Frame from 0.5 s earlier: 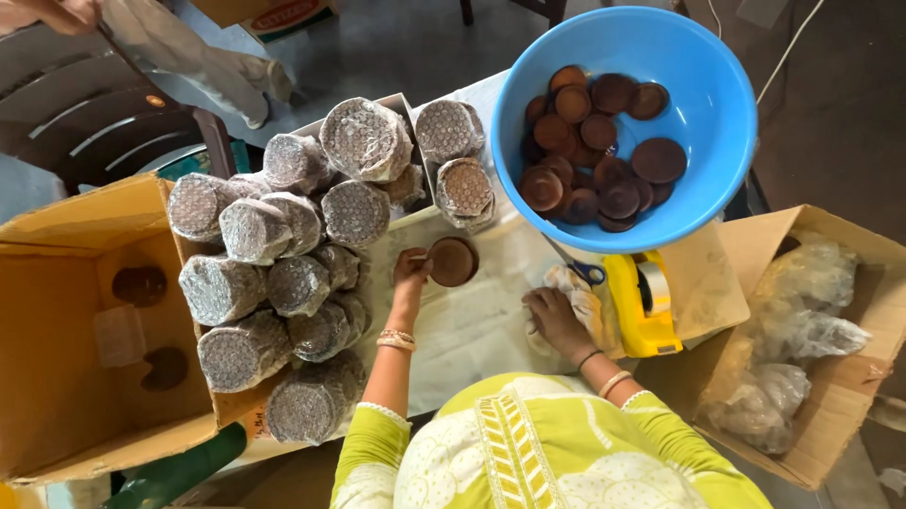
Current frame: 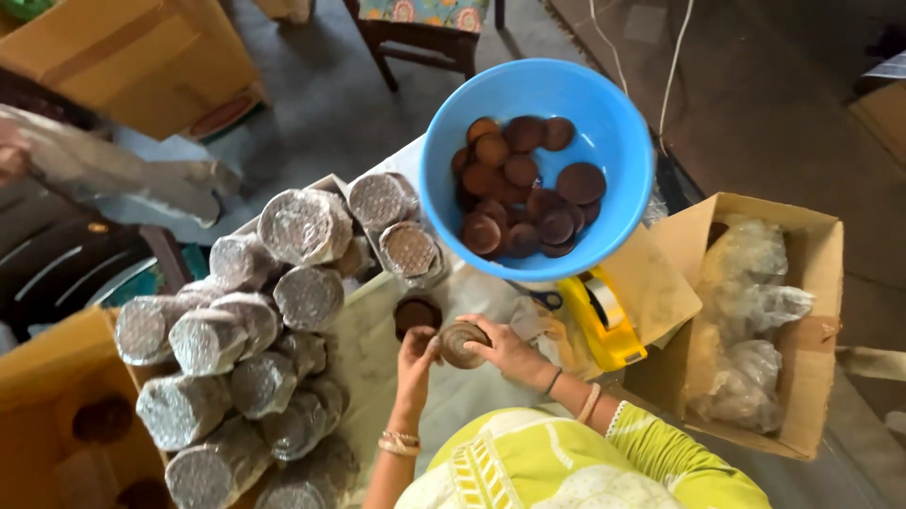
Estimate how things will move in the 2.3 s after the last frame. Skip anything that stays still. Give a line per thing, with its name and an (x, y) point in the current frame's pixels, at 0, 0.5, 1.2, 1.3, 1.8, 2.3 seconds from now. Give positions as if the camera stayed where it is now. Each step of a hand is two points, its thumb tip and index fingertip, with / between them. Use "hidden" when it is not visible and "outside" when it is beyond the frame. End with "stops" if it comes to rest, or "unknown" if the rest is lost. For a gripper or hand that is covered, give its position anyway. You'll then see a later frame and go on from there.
round brown wooden dish: (463, 344) (575, 172) (583, 164) (583, 164) (583, 164) hidden
small brown wooden dish: (521, 170) (521, 170) (521, 170) (521, 170) (529, 156) (537, 143)
left hand: (440, 343)/(437, 335) (393, 353)/(378, 341) stops
right hand: (467, 346)/(462, 314) (576, 169)/(583, 146) (523, 143)/(515, 132) (546, 132)/(542, 127) (494, 165)/(491, 141) (552, 149)/(556, 135)

